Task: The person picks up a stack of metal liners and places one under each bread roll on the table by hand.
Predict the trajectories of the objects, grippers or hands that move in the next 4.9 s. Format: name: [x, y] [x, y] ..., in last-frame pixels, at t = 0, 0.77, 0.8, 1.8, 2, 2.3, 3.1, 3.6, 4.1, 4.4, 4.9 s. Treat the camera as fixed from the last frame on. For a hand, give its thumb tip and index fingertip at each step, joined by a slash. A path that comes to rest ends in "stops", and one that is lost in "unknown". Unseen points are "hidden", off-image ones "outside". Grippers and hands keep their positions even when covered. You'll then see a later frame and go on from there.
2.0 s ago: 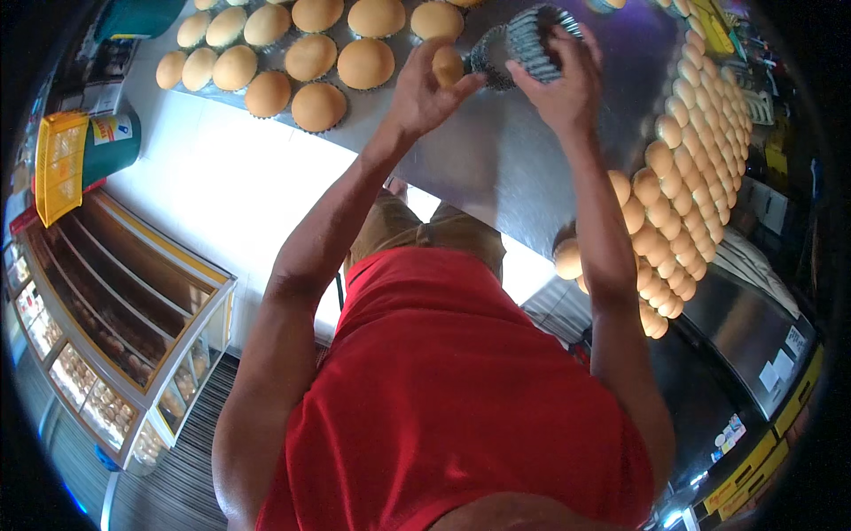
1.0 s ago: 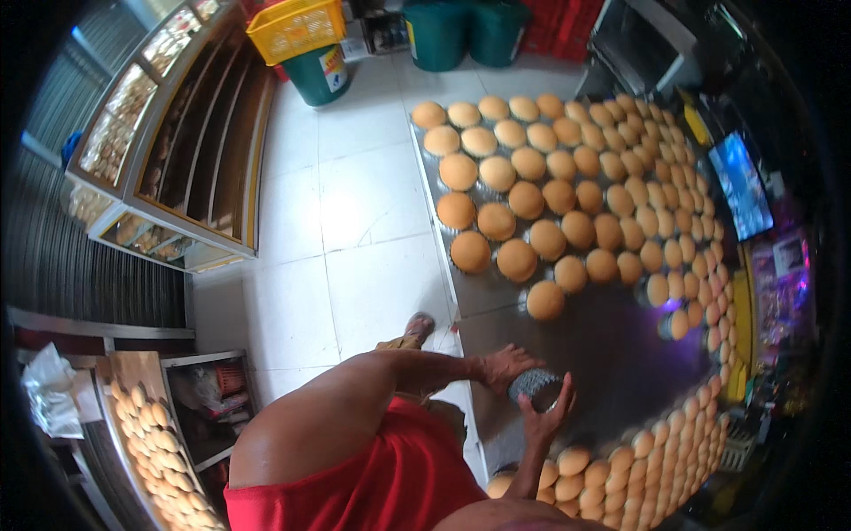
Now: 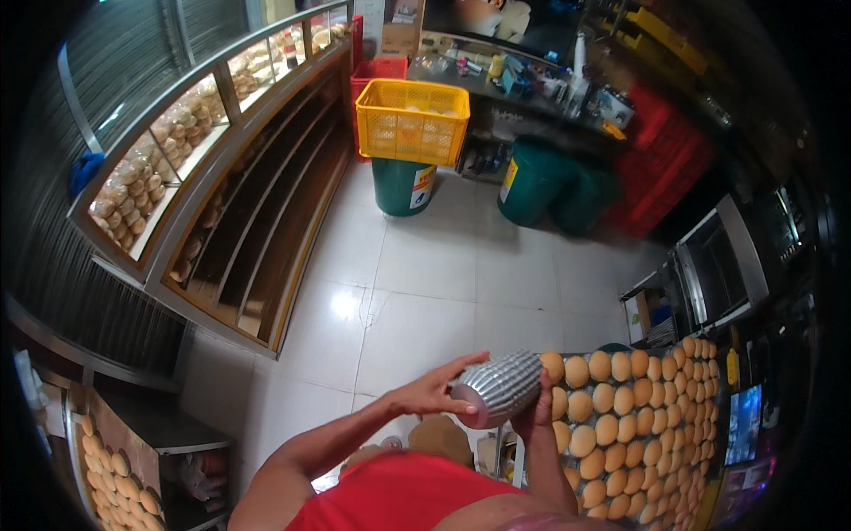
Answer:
tall stack of fluted metal liners: [497, 388] [414, 157] [413, 151] [388, 94] [392, 106] stops
short stack of fluted metal liners: hidden hidden hidden [385, 107] [385, 107] [385, 107] [384, 108] [391, 120] [385, 126] [387, 135] [395, 104]
left hand: [476, 411]/[482, 350] [401, 156]/[407, 158] [401, 149]/[407, 153] [388, 86]/[387, 99] [395, 103]/[390, 116] [380, 105]/[383, 115] [390, 124]/[390, 132] [370, 85]/[366, 81] [366, 97]/[359, 93] [367, 97]/[360, 93] [374, 92]/[369, 83]
right hand: [547, 366]/[515, 358] [439, 152]/[435, 160] [438, 148]/[436, 155] [400, 93]/[399, 106] [405, 103]/[408, 112] [390, 106]/[391, 100] [394, 125]/[392, 118] [396, 124]/[399, 130] [389, 139]/[391, 138] [386, 148]/[388, 149] [403, 118]/[404, 117]

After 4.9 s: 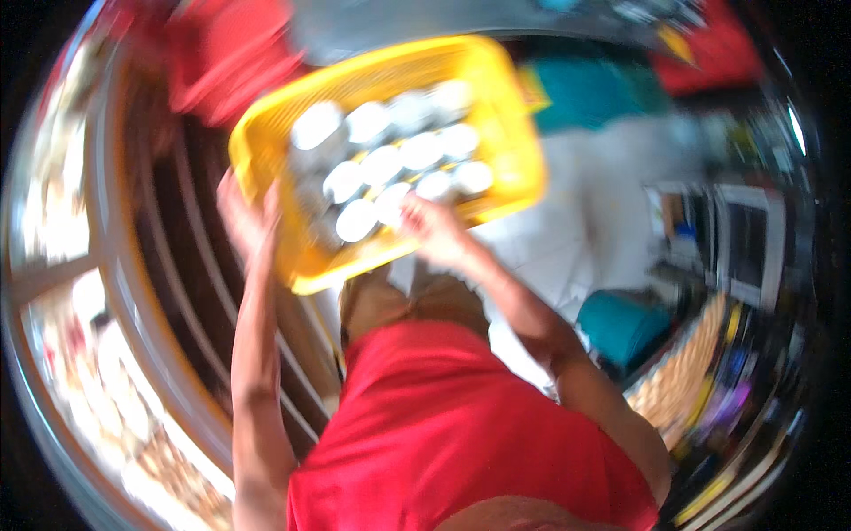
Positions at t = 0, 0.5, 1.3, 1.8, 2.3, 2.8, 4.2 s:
left hand: [275, 184]/[243, 167] [579, 315]/[587, 299] [617, 437]/[610, 435] [564, 468]/[567, 466] [586, 475]/[591, 471] [596, 473]/[605, 466] [639, 467]/[637, 466]
right hand: [397, 227]/[396, 220] [611, 352]/[618, 345] [526, 432]/[520, 438] [475, 473]/[465, 473] [528, 478]/[525, 479] [615, 443]/[632, 439] [622, 457]/[631, 451]

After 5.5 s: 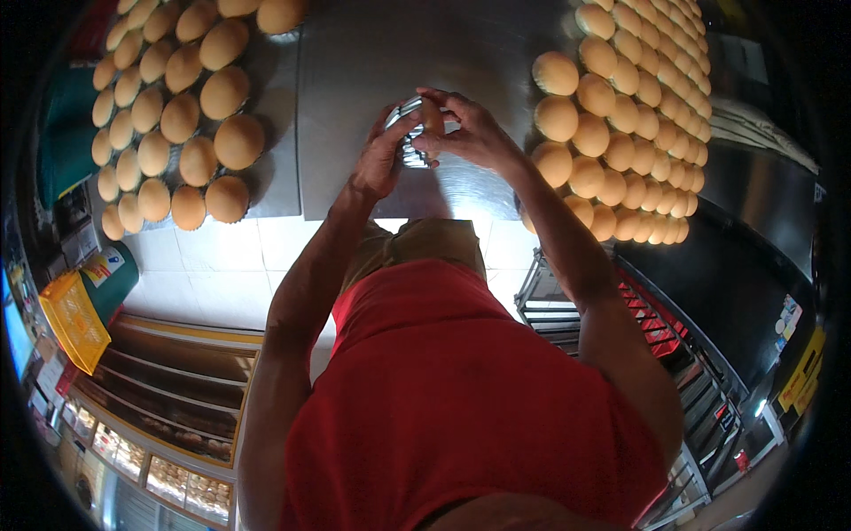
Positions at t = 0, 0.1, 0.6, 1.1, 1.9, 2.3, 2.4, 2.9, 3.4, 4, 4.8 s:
small nested bunch of fluted metal liners: [411, 133] [440, 124] [517, 80] [530, 104] [329, 158] [381, 88] [405, 80] [492, 44] [456, 17] [301, 45] [180, 102]
round golden bread roll: [431, 123] [468, 114] [575, 62] [560, 33] stops
round golden bread roll: [282, 13] [282, 13] [282, 13] [282, 13] [281, 18] [392, 69] [426, 62] [523, 33] outside [558, 3] [558, 3]
left hand: [414, 114]/[421, 105] [452, 109]/[447, 97] [539, 71]/[530, 63] [556, 87]/[541, 81] [308, 146]/[319, 125] [367, 75]/[380, 63] [396, 63]/[405, 51] [515, 38]/[504, 19] outside [237, 72]/[269, 6] [97, 217]/[133, 25]
right hand: [416, 146]/[422, 94] [449, 141]/[453, 87] [555, 70]/[572, 38] [550, 46]/[552, 13] [291, 35]/outside [382, 94]/[384, 48] [415, 86]/[412, 40] [507, 58]/[507, 13] [536, 5]/outside [317, 25]/outside [195, 38]/outside

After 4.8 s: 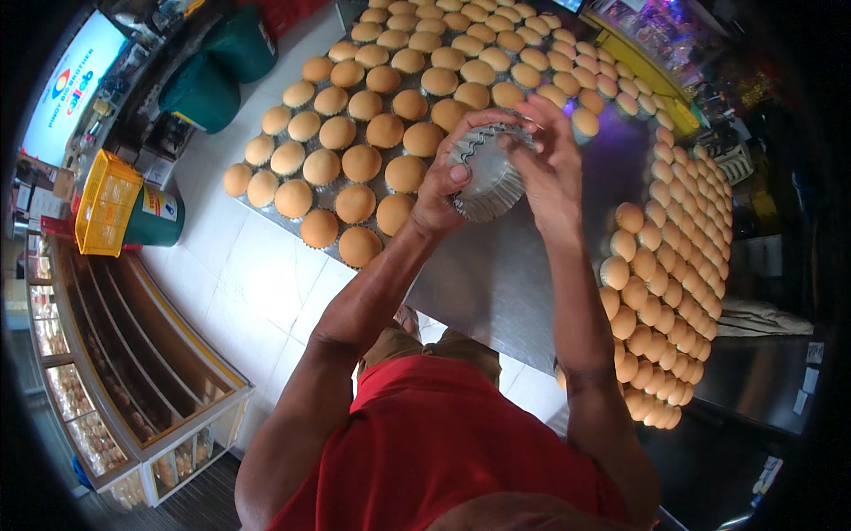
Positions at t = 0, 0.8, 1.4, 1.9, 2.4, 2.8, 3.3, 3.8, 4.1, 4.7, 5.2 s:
small nested bunch of fluted metal liners: [489, 171] [520, 212] [519, 195] [519, 199] [526, 216] [534, 222] [532, 225] [533, 227] [536, 233] stops
left hand: [463, 173]/[508, 117] [508, 183]/[566, 163] [497, 168]/[550, 145] [506, 161]/[545, 153] [534, 179]/[549, 174] [541, 186]/[555, 182] [541, 187]/[559, 189] [542, 191]/[561, 196] [540, 196]/[564, 199] [537, 206]/[561, 207] [527, 189]/[567, 212]
right hand: [498, 145]/[528, 101] [522, 172]/[572, 106] [534, 192]/[555, 164] [544, 180]/[555, 155] [545, 185]/[561, 175] [553, 187]/[566, 181] [550, 196]/[568, 189] [556, 205]/[571, 195] [558, 209]/[573, 201] [552, 221]/[567, 204] [554, 212]/[568, 206]

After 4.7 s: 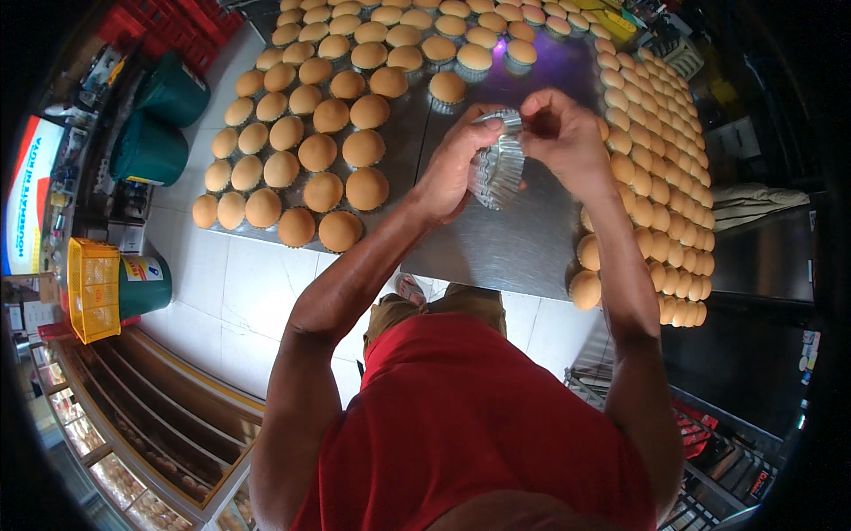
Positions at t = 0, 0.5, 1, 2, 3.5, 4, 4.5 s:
small nested bunch of fluted metal liners: [497, 159] [499, 156] [500, 164] [436, 213] [430, 252] [471, 168] [530, 128]
round golden bread roll: [447, 88] [447, 88] [447, 88] hidden [450, 87] [481, 153] [545, 126]
left hand: [490, 121]/[516, 120] [474, 108]/[522, 122] [480, 113]/[525, 129] [411, 173]/[450, 179] [412, 240]/[426, 227] [462, 153]/[463, 147] [539, 118]/[527, 113]
right hand: [512, 137]/[521, 117] [511, 127]/[522, 118] [515, 138]/[526, 124] [583, 313]/[570, 308] [450, 120]/[453, 85] [475, 171]/[473, 134] [545, 134]/[550, 115]

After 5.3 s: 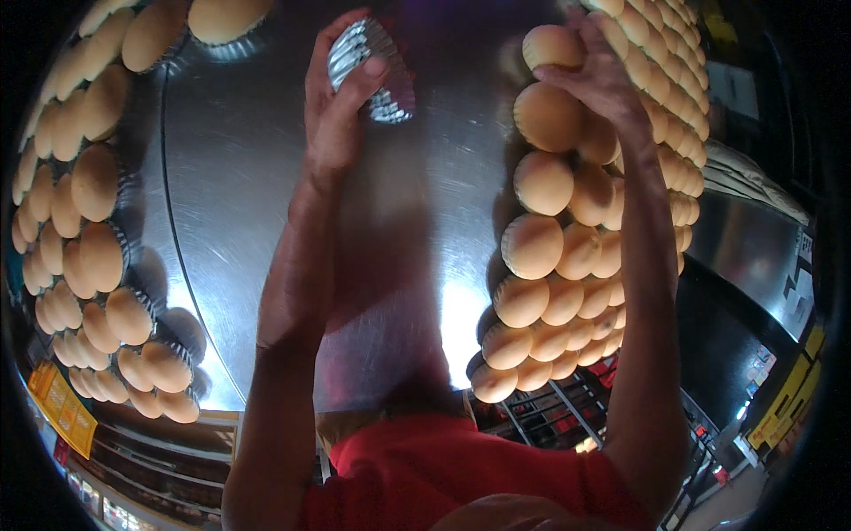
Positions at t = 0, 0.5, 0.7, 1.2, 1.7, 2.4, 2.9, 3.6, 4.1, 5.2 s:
small nested bunch of fluted metal liners: [371, 72] [360, 64] [356, 63] [341, 62] [349, 64] [363, 60] [364, 62] [354, 68] [370, 59] [342, 74]
round golden bread roll: [168, 62] [168, 62] [168, 62] [329, 6] outside outside outside stops
left hand: [368, 59]/[362, 17] [349, 48]/[357, 11] [345, 48]/[350, 12] [350, 47]/[337, 9] [371, 65]/[345, 11] [353, 63]/[346, 15] [349, 62]/[355, 23] [375, 72]/[355, 24] [363, 67]/[357, 26] [362, 74]/[354, 20]
right hand: [540, 72]/[572, 14] [523, 98]/[576, 35] outside [378, 97]/outside [408, 83]/outside outside outside [408, 88]/outside outside [396, 106]/[340, 17]

